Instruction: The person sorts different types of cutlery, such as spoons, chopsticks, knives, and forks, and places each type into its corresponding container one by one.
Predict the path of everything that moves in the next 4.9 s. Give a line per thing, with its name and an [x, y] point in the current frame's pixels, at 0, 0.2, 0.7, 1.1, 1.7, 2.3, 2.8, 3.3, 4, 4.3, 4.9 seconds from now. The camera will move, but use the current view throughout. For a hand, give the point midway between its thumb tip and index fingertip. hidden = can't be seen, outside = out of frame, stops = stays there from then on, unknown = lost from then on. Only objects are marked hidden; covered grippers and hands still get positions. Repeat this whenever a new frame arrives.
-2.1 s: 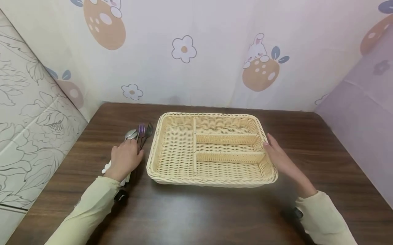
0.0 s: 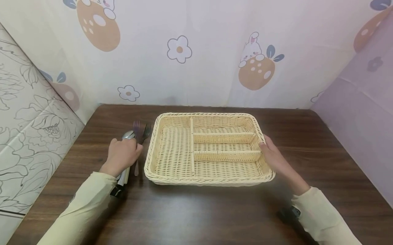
purple metal fork: [136, 145] [137, 141] [153, 135] [162, 138] [170, 139] [172, 139] [173, 142] [174, 144] [172, 148] stops
left hand: [140, 150] [140, 146] [156, 141] [165, 142] [173, 142] [174, 145] [174, 149] [176, 150] [170, 134] [146, 137] [143, 147]

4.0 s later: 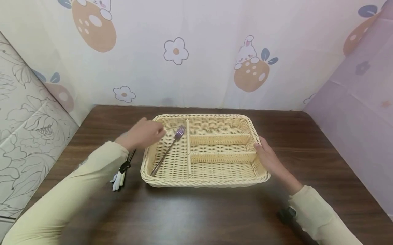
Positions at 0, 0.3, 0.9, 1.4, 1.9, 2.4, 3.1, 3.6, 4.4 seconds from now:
black metal fork: [132, 157] [132, 157] [137, 146] [140, 145] [140, 142] [140, 134] [161, 136] [168, 144] [166, 148]
left hand: [167, 136] [142, 139] [138, 149] [140, 146] [143, 138] [142, 131] [163, 131] [171, 140] [171, 147]

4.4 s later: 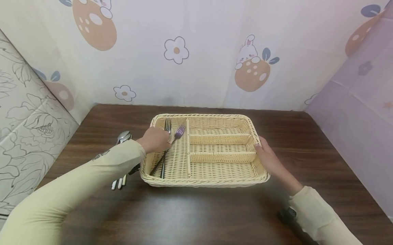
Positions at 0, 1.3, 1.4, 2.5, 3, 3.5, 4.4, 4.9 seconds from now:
white-handled spoon: hidden hidden hidden [109, 156] [112, 153] [112, 151] [112, 147] [120, 135]
left hand: [171, 146] [168, 147] [168, 147] [133, 139] [119, 148] unknown

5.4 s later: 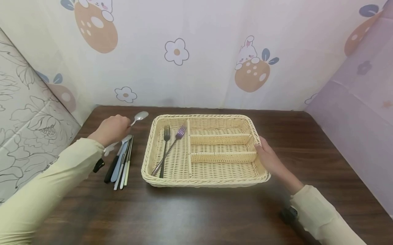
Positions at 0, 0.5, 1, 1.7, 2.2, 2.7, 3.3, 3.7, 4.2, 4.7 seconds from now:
white-handled spoon: [125, 131] [133, 126] [148, 119] [176, 115] [192, 114] [210, 114] [221, 120] [221, 126] [220, 132] [220, 132]
left hand: [132, 131] [141, 126] [157, 119] [182, 115] [197, 116] [217, 116] [228, 123] [228, 128] [225, 131] [223, 131]

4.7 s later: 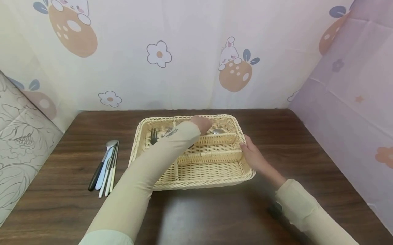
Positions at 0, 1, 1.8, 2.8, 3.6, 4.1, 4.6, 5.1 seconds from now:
black-handled spoon: [101, 164] [101, 164] [99, 165] [98, 156] [126, 128] [164, 123] [178, 123] [189, 124]
left hand: [209, 131] [130, 135] [106, 164] [103, 157] [135, 127] [172, 122] [186, 123] [196, 124]

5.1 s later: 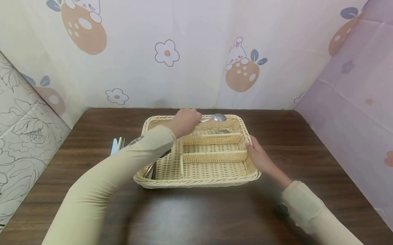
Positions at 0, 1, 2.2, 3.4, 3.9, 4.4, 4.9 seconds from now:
black-handled spoon: [195, 123] [209, 126] [207, 132] [213, 133] stops
light blue knife: [114, 148] [114, 148] [114, 148] [114, 148] [114, 148] [107, 164] [102, 165]
left hand: [202, 123] [214, 129] [213, 132] [147, 125] [117, 148] [112, 161] [111, 160]

